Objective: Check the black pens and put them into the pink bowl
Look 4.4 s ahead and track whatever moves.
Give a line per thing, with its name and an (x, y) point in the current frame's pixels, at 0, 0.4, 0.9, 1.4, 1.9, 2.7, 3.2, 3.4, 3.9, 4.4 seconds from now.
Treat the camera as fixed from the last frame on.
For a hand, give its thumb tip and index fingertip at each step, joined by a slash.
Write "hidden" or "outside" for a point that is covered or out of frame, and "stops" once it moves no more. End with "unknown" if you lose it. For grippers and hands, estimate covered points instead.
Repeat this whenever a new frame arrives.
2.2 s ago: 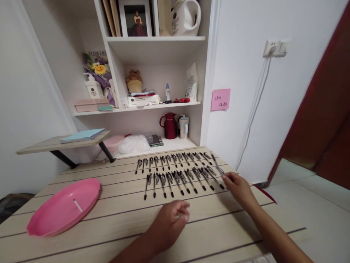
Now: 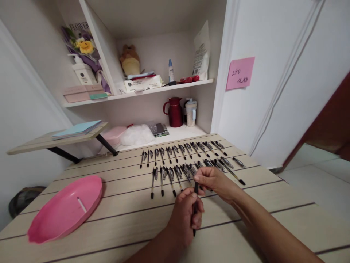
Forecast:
black pen: (195, 207) (194, 206) (193, 202) (193, 192) (193, 191) (192, 191) (193, 190) (191, 190) (193, 190) (190, 188)
clear and black pen cap: (238, 162) (238, 162) (238, 162) (238, 162) (238, 162) (238, 162) (238, 162) (236, 158) (231, 152) (197, 162)
right hand: (194, 178)/(198, 183) (199, 172)/(192, 176) (196, 180)/(194, 183) (195, 181)/(197, 183) (196, 180)/(195, 182) (196, 180)/(193, 181) (201, 168)/(198, 169) (225, 155)/(226, 157) (229, 157)/(232, 157) (196, 167)/(198, 166)

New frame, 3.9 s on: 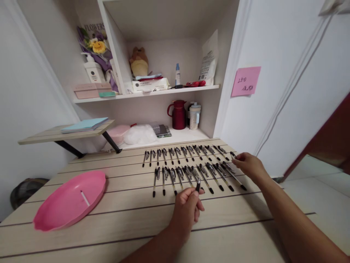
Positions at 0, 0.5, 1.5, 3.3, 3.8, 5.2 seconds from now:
black pen: (197, 188) (196, 187) (193, 186) (75, 204) stops
black pen: (236, 179) (236, 179) (236, 179) hidden (190, 190) (180, 198)
clear and black pen cap: (234, 156) (201, 163) (195, 176) hidden hidden hidden
left hand: (198, 191)/(203, 194) (197, 190)/(202, 193) (196, 189)/(193, 193) (160, 191)/(163, 189) (186, 177)/(187, 181) (181, 185)/(187, 189)
right hand: (232, 161)/(234, 161) (200, 167)/(201, 167) (194, 180)/(192, 179) unknown

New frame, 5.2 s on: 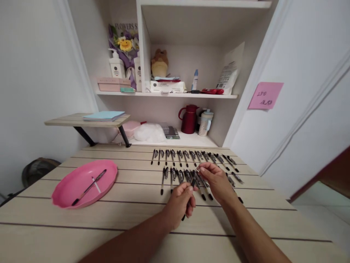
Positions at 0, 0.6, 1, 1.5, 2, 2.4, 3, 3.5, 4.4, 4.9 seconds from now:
black pen: (189, 199) (192, 188) (192, 187) stops
clear and black pen cap: (237, 178) (237, 178) (237, 178) (237, 178) (237, 178) (237, 178) (237, 178) (237, 178) (232, 171) (229, 167)
right hand: (201, 169)/(201, 167) (199, 175)/(198, 171) (199, 178)/(197, 174) (199, 178)/(196, 172) (200, 179)/(197, 180) (200, 180)/(197, 180) (199, 180)/(197, 181) (200, 179)/(195, 178) (221, 166)/(222, 168) (228, 168)/(228, 169)

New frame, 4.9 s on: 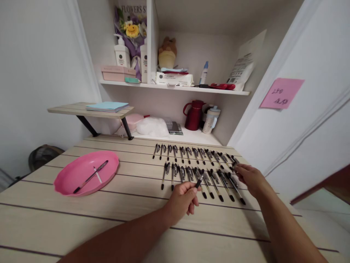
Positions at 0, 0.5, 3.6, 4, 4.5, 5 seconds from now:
black pen: (198, 183) (198, 184) (92, 176) stops
black pen: (237, 191) (237, 191) (237, 191) (237, 191) (225, 169) (194, 198)
clear and black pen cap: (234, 167) (210, 167) hidden hidden hidden hidden
left hand: (197, 190)/(201, 193) (197, 189)/(200, 192) (183, 199)/(187, 195) (201, 220)/(206, 217) (204, 200)/(204, 191) (194, 184)/(192, 188)
right hand: (233, 167)/(233, 169) (211, 167)/(210, 165) (235, 179)/(242, 187) (235, 184)/(244, 194) (223, 176)/(227, 182) (233, 175)/(240, 183)

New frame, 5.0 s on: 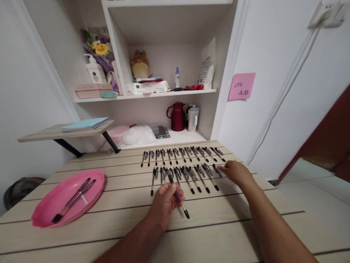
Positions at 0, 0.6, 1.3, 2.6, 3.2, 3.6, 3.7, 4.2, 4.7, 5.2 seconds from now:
black pen: (179, 198) (184, 208) (181, 209) (179, 191) (180, 193) (180, 193) (181, 194) (178, 194) (178, 195) (177, 192)
left hand: (177, 184)/(177, 189) (186, 195)/(186, 200) (187, 198)/(189, 201) (182, 195)/(184, 199) (184, 196)/(187, 201) (184, 197)/(187, 202) (184, 198)/(186, 205) (184, 197)/(186, 205) (184, 198)/(187, 203) (182, 195)/(184, 201)
right hand: (216, 167)/(223, 173) (218, 174)/(225, 177) (191, 169)/(192, 171) (183, 178)/(183, 179) (186, 181)/(186, 183) (184, 184)/(187, 186) (183, 184)/(189, 187) (186, 184)/(185, 181) (184, 185)/(188, 186) (183, 183)/(185, 185)

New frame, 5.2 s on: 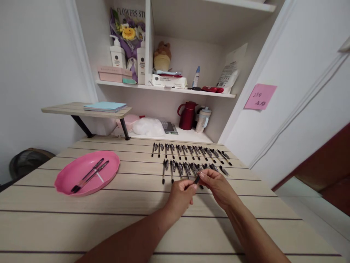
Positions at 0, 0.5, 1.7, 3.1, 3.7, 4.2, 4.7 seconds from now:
black pen: (196, 182) (195, 181) (189, 178) (100, 167) (102, 175) stops
black pen: (220, 182) (220, 182) (220, 182) (220, 182) (220, 182) (224, 171) (200, 171)
clear and black pen cap: (224, 171) hidden (195, 168) hidden hidden hidden hidden
left hand: (197, 186)/(197, 192) (196, 186)/(196, 191) (193, 183)/(195, 187) (98, 168)/(95, 172) (198, 194)/(200, 192) (205, 198)/(206, 198) (192, 165)/(188, 170)
right hand: (201, 175)/(200, 177) (223, 170)/(225, 170) (193, 171)/(193, 169) (213, 162)/(213, 164) (221, 169)/(224, 174) (216, 175)/(221, 179) (206, 168)/(208, 171)

